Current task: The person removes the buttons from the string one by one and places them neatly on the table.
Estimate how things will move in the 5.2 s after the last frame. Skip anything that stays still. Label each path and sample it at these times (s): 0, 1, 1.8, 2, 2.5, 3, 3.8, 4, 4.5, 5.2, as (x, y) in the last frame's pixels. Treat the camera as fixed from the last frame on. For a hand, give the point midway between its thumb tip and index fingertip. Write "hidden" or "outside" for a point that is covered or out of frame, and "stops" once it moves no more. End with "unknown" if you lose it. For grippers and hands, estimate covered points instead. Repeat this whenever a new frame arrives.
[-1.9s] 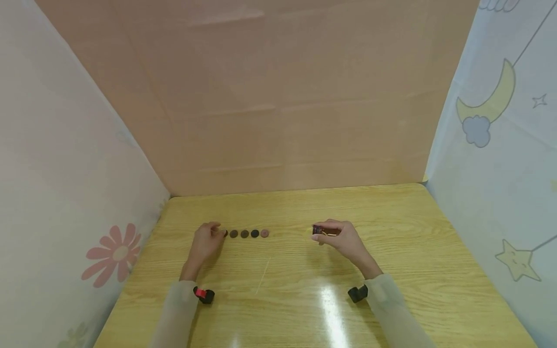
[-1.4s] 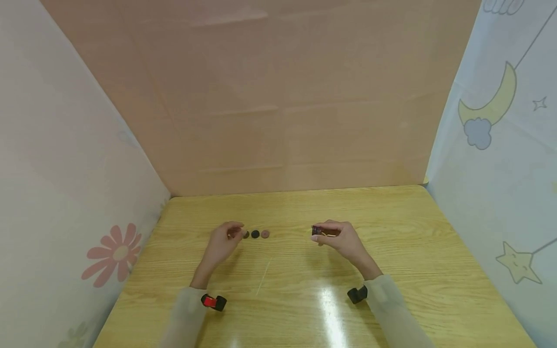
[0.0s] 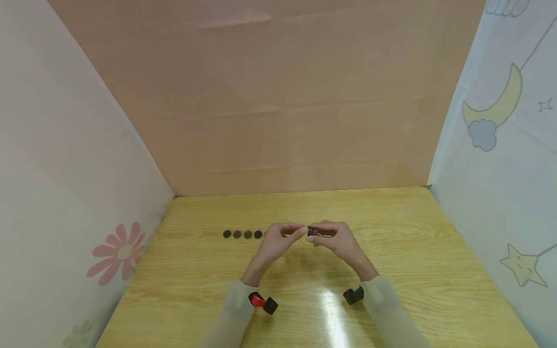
dark brown button: hidden (309, 231) (304, 229) (303, 229) (295, 229) (288, 229) (275, 227) stops
left hand: (310, 232) (314, 235) (310, 234) (308, 234) (300, 233) (292, 234) (279, 233) (276, 233) stops

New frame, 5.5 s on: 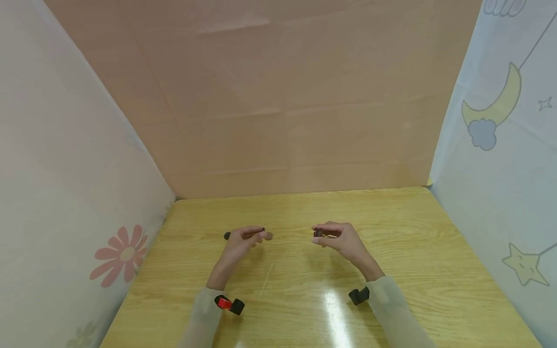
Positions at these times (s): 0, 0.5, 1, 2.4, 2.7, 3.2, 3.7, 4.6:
dark brown button: (263, 229) (242, 229) (226, 233) (219, 237) stops
left hand: (268, 234) (246, 233) (229, 236) (222, 240) (221, 238) (231, 229) (264, 229) (306, 235)

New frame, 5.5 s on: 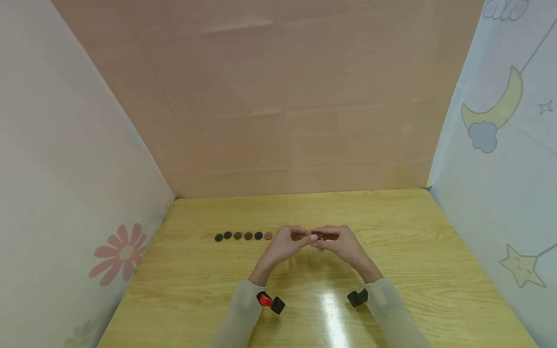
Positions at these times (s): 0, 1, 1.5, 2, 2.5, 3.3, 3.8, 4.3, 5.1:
dark red button: hidden hidden (312, 235) (305, 234) (300, 231) (278, 233) (261, 233) (246, 232) (215, 232)
left hand: (320, 240) (320, 240) (317, 239) (311, 239) (305, 235) (282, 237) (264, 237) (247, 236) (218, 236)

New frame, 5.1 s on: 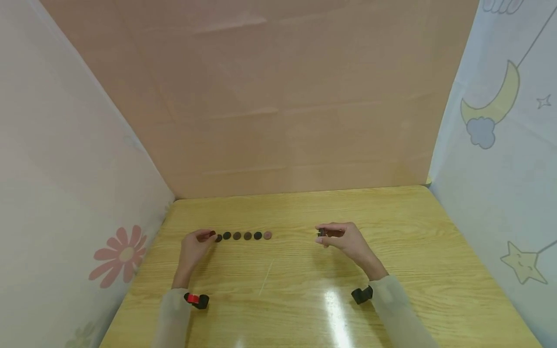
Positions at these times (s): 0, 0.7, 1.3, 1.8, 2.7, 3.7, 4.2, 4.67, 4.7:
left hand: (216, 236) (211, 240) (211, 239) (211, 239) (218, 228) (295, 241) (311, 233) (314, 237) (314, 237)

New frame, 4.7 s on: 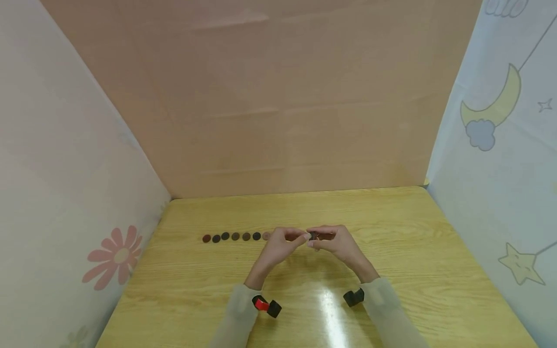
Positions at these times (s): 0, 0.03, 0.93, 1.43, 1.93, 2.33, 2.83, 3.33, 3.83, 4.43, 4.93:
black button: hidden hidden hidden (310, 237) (304, 235) (294, 234) (284, 234) (274, 235) (259, 234) (230, 235) (208, 235)
left hand: (314, 238) (314, 238) (317, 239) (314, 238) (309, 237) (299, 235) (289, 235) (278, 235) (262, 235) (233, 238) (211, 238)

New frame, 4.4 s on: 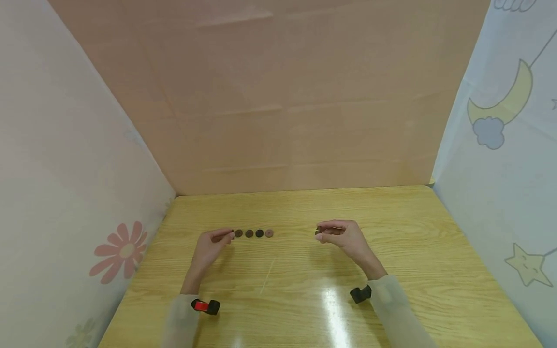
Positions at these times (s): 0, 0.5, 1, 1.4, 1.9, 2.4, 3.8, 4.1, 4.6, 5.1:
black button: (232, 232) (211, 232) (202, 233) (200, 233) (200, 232) (201, 233) hidden hidden (200, 234) (200, 234)
left hand: (235, 235) (214, 235) (204, 237) (203, 236) (203, 235) (203, 236) (213, 224) (228, 223) (258, 224) (292, 226)

